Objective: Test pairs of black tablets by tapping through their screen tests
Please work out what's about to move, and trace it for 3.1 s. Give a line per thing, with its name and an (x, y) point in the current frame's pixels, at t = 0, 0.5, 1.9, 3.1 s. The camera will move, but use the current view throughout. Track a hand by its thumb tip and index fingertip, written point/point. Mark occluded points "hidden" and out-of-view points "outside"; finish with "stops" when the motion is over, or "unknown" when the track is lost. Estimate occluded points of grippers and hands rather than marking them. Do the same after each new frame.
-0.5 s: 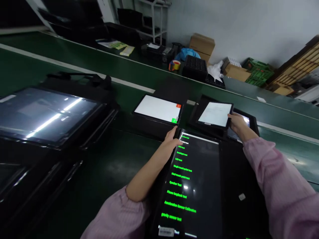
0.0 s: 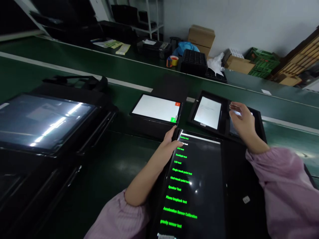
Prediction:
left hand: (180, 142)/(178, 125) (178, 144)/(178, 126) (178, 151)/(181, 126) (168, 140)/(170, 143)
right hand: (228, 109)/(229, 103) (258, 150)/(259, 140) (237, 160)/(229, 159) (233, 188)/(234, 159)

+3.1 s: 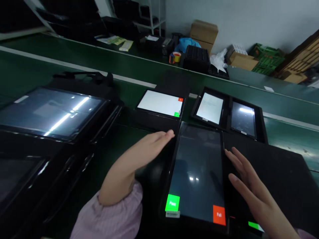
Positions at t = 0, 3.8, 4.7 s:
black tablet with test menu: (197, 173) outside outside
black tablet with pass/fail screen: (160, 104) outside outside
black foam tray: (244, 179) outside (304, 175)
left hand: (173, 130)/(174, 134) (301, 187)/(294, 184) (308, 190)/(295, 189)
right hand: (231, 173)/(233, 149) outside outside

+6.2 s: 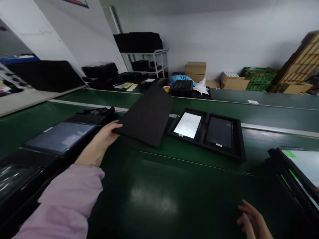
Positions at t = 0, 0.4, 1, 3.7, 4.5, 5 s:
black foam cover board: (147, 114) (192, 103) (206, 128) stops
black tablet with barcode sticker: (61, 136) (61, 136) hidden (143, 186) (150, 185) (151, 183)
black tablet with barcode sticker: (15, 181) (15, 181) (15, 181) (15, 181) (208, 207) (205, 204)
left hand: (124, 121)/(126, 120) (140, 96)/(143, 96) (164, 98)/(165, 100) (147, 189)/(155, 172) (178, 159)/(179, 153) (180, 157)/(180, 150)

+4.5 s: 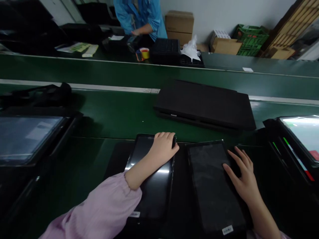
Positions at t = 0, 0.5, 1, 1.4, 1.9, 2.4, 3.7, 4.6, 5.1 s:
black tablet with barcode sticker: (149, 176) (149, 176) (156, 161) stops
black tablet with barcode sticker: (215, 186) (213, 185) (209, 188) (201, 182) (203, 166) stops
left hand: (176, 143)/(176, 136) (178, 141)/(177, 132) (125, 158)/(127, 150) (133, 164)/(131, 153) (145, 157)/(140, 142) (128, 144)/(127, 136) (134, 165)/(130, 150) (140, 185)/(133, 158) (145, 173)/(131, 151)
right hand: (225, 164)/(226, 152) (222, 157)/(223, 148) (226, 182)/(227, 162) (224, 171)/(223, 159) (223, 158)/(217, 154) (229, 158)/(222, 151) (217, 199)/(209, 196) (210, 200)/(204, 197) (210, 200)/(201, 197)

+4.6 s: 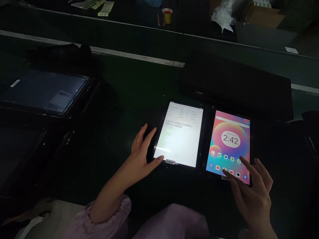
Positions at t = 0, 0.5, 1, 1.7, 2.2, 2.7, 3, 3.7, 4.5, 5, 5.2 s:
left hand: (163, 152)/(155, 128) (169, 143)/(154, 121) (156, 149)/(150, 127) (158, 150)/(151, 127) (156, 147)/(149, 126) (150, 131)/(147, 120) (141, 126)/(142, 118) stops
right hand: (230, 176)/(225, 173) (233, 176)/(225, 172) (217, 172)/(211, 169) (222, 171)/(217, 171) (234, 166)/(228, 166) (251, 147)/(244, 145) (251, 142)/(242, 140) (245, 143)/(240, 141) (231, 148)/(224, 144) (243, 144)/(237, 141) (251, 144)/(243, 141)

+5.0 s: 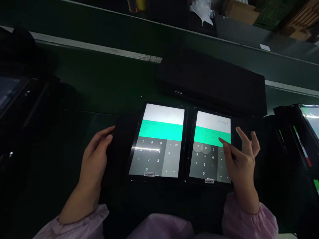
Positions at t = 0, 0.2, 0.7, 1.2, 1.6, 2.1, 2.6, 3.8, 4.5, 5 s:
left hand: (112, 134)/(114, 128) (113, 135)/(115, 128) (118, 143)/(118, 134) (135, 139)/(132, 126) (141, 142)/(135, 127) (147, 145)/(137, 126) (145, 144)/(137, 127) (146, 114)/(147, 104) (146, 120)/(143, 98) (139, 113)/(137, 101)
right hand: (224, 145)/(219, 141) (231, 144)/(225, 141) (196, 151)/(189, 144) (183, 143)/(179, 138) (183, 145)/(178, 140) (177, 149)/(170, 144) (181, 144)/(176, 139) (211, 132)/(209, 123) (213, 133)/(206, 127) (226, 140)/(214, 138)

